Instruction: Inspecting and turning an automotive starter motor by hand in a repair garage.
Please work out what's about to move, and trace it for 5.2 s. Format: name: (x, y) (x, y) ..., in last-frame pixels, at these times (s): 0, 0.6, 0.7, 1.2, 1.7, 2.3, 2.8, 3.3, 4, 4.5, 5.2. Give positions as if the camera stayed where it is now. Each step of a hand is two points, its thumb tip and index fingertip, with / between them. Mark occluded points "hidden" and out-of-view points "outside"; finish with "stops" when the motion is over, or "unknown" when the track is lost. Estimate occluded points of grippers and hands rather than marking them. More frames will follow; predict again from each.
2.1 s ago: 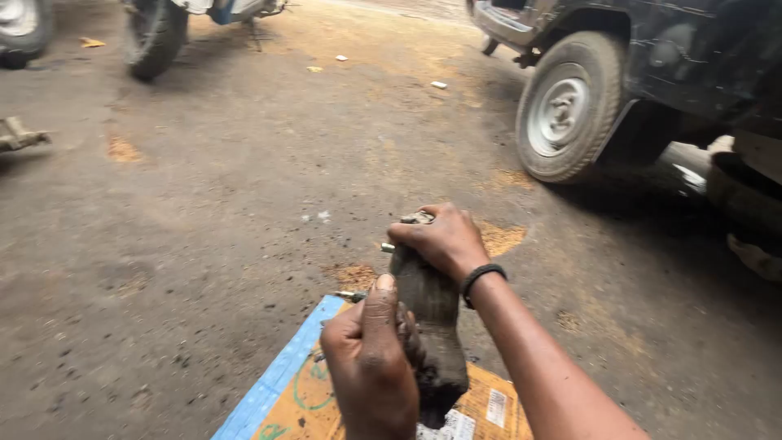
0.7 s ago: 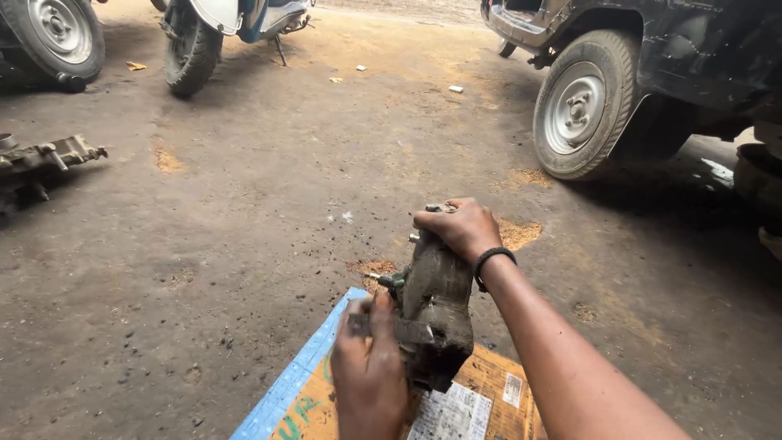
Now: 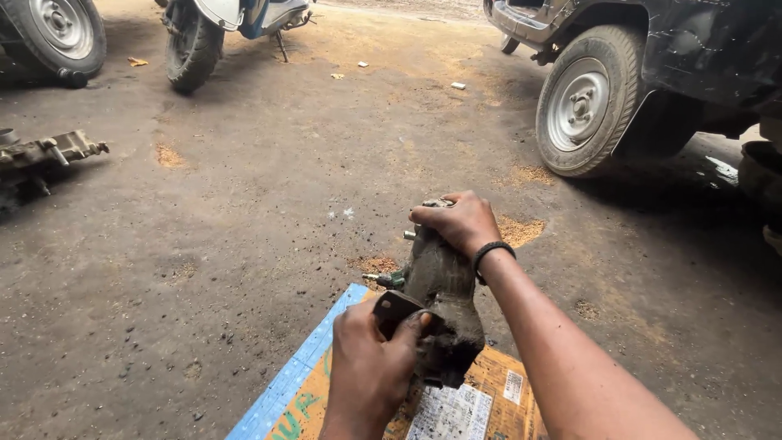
greasy metal engine casing: (440, 293) (446, 298) (448, 294) (448, 291) (449, 278) (452, 296) (449, 298) (459, 295) (455, 302) (444, 302) (439, 304)
flat metal scraper strip with a hole: (401, 312) (412, 334) (414, 337) (409, 327) (458, 307) (404, 313) (368, 314) (437, 330) (396, 337) (377, 348) (343, 344)
left hand: (425, 316)/(410, 315) (446, 393)/(435, 379) (454, 378)/(452, 356) (432, 322)/(427, 318) (451, 321)/(457, 314) (426, 312)/(428, 310) (411, 319)/(406, 318) (449, 330)/(448, 321) (415, 324)/(414, 333) (400, 333)/(402, 341) (388, 330)/(386, 338)
right hand: (415, 216)/(431, 222) (433, 217)/(443, 220) (439, 215)/(446, 218) (441, 213)/(452, 225) (439, 218)/(450, 230) (443, 218)/(448, 227) (441, 215)/(452, 223) (462, 221)/(467, 233) (465, 221)/(474, 236) (467, 223)/(472, 243) (455, 226)/(469, 247)

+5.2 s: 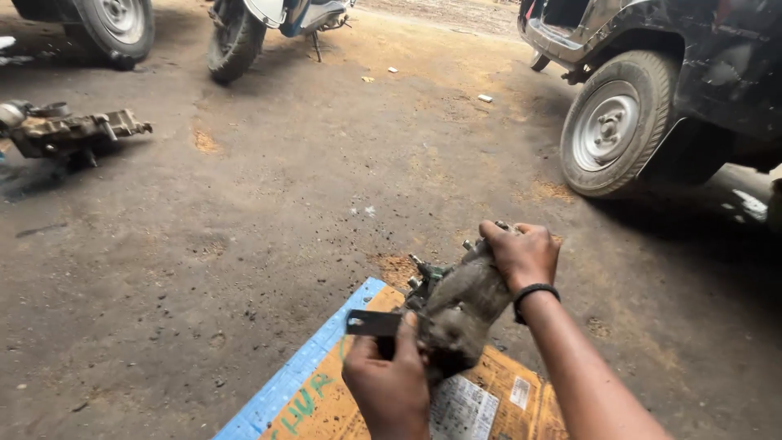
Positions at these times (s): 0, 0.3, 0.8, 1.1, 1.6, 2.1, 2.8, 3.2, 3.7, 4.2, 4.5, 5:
greasy metal engine casing: (464, 299) (464, 300) (454, 295) (451, 291) (457, 285) (454, 293) (451, 287) (449, 273) (460, 295) (432, 283) (419, 284) (410, 296)
flat metal scraper strip with a hole: (379, 324) (399, 328) (410, 322) (407, 316) (442, 310) (434, 294) (424, 306) (433, 295) (439, 293) (446, 292) (444, 306) (361, 310)
left hand: (421, 315)/(418, 322) (421, 314)/(423, 323) (436, 324)/(435, 322) (434, 323)/(428, 325) (445, 318)/(444, 309) (447, 322)/(448, 315) (445, 319)/(442, 319) (442, 301)/(443, 300) (467, 361)/(466, 349) (449, 318)/(450, 310) (434, 324)/(437, 318) (386, 318)/(378, 313)
right hand: (486, 228)/(497, 249) (480, 227)/(486, 245) (454, 218)/(475, 223) (443, 216)/(458, 229) (449, 212)/(458, 224) (434, 217)/(452, 223) (433, 217)/(450, 221) (430, 207)/(448, 216) (452, 218)/(466, 228) (414, 234)/(447, 221) (399, 236)/(432, 220) (396, 217)/(421, 231)

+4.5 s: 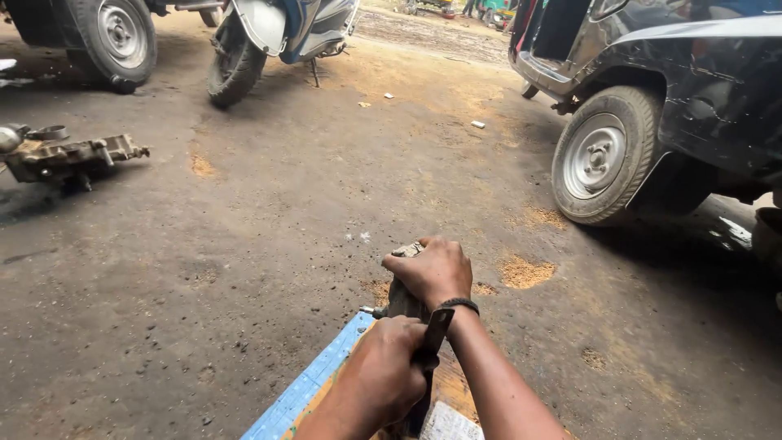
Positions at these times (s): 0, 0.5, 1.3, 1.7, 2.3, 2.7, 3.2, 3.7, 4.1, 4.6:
greasy metal engine casing: (409, 312) (400, 324) (380, 341) (378, 346) (383, 347) (386, 347) (386, 350) (382, 349) (390, 343) (391, 343)
flat metal scraper strip with a hole: (434, 336) (352, 339) (290, 359) (321, 388) (352, 367) (350, 383) (378, 389) (374, 362) (371, 352) (400, 380)
left hand: (424, 354)/(427, 348) (377, 347)/(368, 342) (335, 368)/(334, 368) (333, 398)/(327, 380) (359, 385)/(358, 362) (371, 411)/(364, 396) (372, 421)/(373, 400) (366, 379)/(361, 358) (379, 378)/(375, 359) (389, 404)/(378, 391)
right hand: (389, 263)/(422, 247) (387, 245)/(411, 258) (367, 260)/(400, 260) (363, 262)/(394, 272) (363, 266)/(390, 267) (368, 265)/(405, 254) (366, 272)/(393, 272) (354, 274)/(385, 277) (366, 269)/(399, 266) (361, 282)/(390, 262)

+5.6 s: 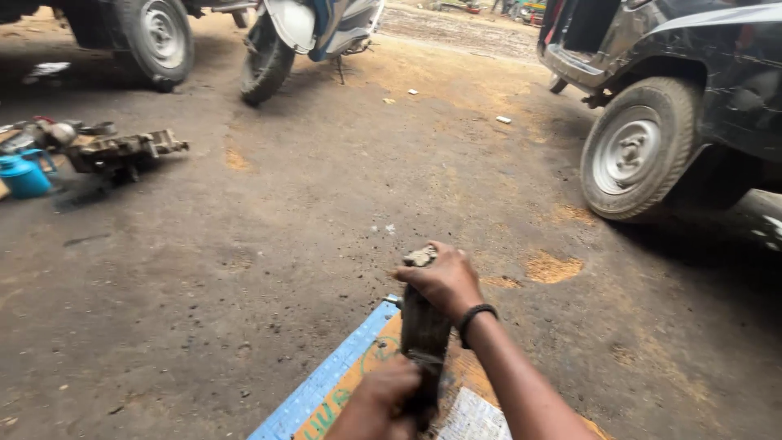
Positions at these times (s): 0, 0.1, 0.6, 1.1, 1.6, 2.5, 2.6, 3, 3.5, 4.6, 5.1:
greasy metal engine casing: (424, 336) (420, 336) (422, 331) (427, 325) (429, 321) (431, 303) (428, 305) (428, 319) (422, 327) (407, 328) (409, 327)
flat metal scraper strip with a hole: (425, 373) (404, 349) (430, 344) (421, 308) (435, 316) (458, 328) (451, 325) (425, 321) (364, 336) (355, 353) (362, 365)
left hand: (425, 408)/(417, 391) (433, 373)/(430, 355) (416, 362)/(430, 350) (438, 329)/(434, 315) (427, 341)/(428, 330) (438, 341)/(448, 329) (440, 354)/(448, 336) (426, 352)/(424, 339) (396, 361)/(392, 351) (359, 377)/(352, 368) (374, 381)/(370, 369)
right hand: (393, 276)/(421, 261) (390, 274)/(430, 245) (388, 270)/(419, 246) (390, 270)/(408, 256) (390, 264)/(407, 257) (404, 264)/(417, 249) (403, 262)/(430, 234) (403, 267)/(415, 242) (400, 262)/(412, 248) (390, 266)/(414, 255) (389, 264)/(405, 256)

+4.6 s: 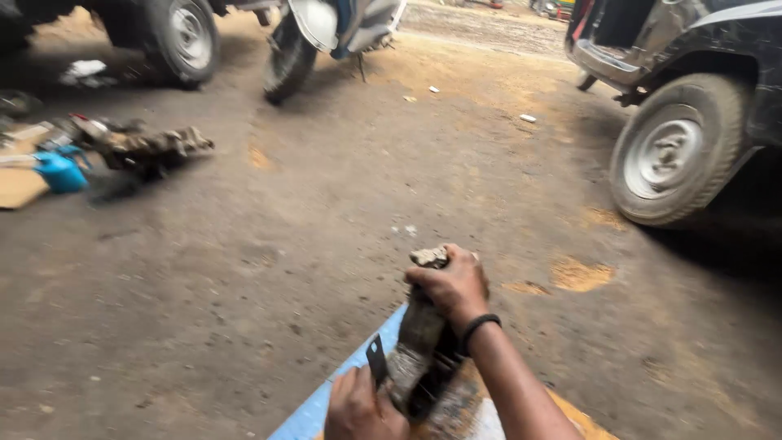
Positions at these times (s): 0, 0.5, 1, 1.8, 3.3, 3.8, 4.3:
greasy metal engine casing: (430, 339) (432, 337) (421, 330) (447, 304) (450, 297) (448, 317) (492, 347)
flat metal scraper strip with a hole: (378, 363) (385, 376) (346, 335) (386, 366) hidden hidden hidden
left hand: (382, 387)/(375, 378) (397, 393)/(393, 380) (363, 360)/(362, 363) (405, 347)/(405, 348) unknown
right hand: (412, 275)/(436, 263) (411, 273)/(427, 264) (397, 272)/(435, 252) (431, 237)/(437, 234) (434, 228)/(436, 232) (432, 254)/(439, 253) (526, 266)/(532, 274)

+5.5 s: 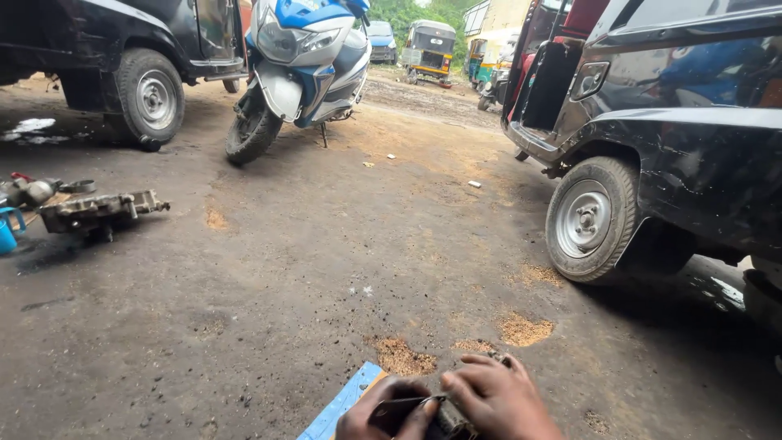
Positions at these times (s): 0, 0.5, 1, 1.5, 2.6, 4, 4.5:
greasy metal engine casing: (464, 418) (453, 400) stops
flat metal scraper strip with a hole: (401, 408) (384, 412) (386, 398) (402, 415) (402, 394) (390, 391) (380, 380)
left hand: (428, 398)/(422, 382) (412, 400)/(400, 392) (399, 394)/(393, 383) (418, 401)/(410, 394) (419, 397)/(412, 381) (405, 395)/(394, 386) (401, 379)/(397, 367)
right hand: (454, 367)/(449, 385) (438, 344)/(433, 377) (441, 348)/(434, 380) (440, 344)/(435, 380) (443, 343)/(433, 376) (444, 344)/(434, 376) (437, 343)/(434, 373)

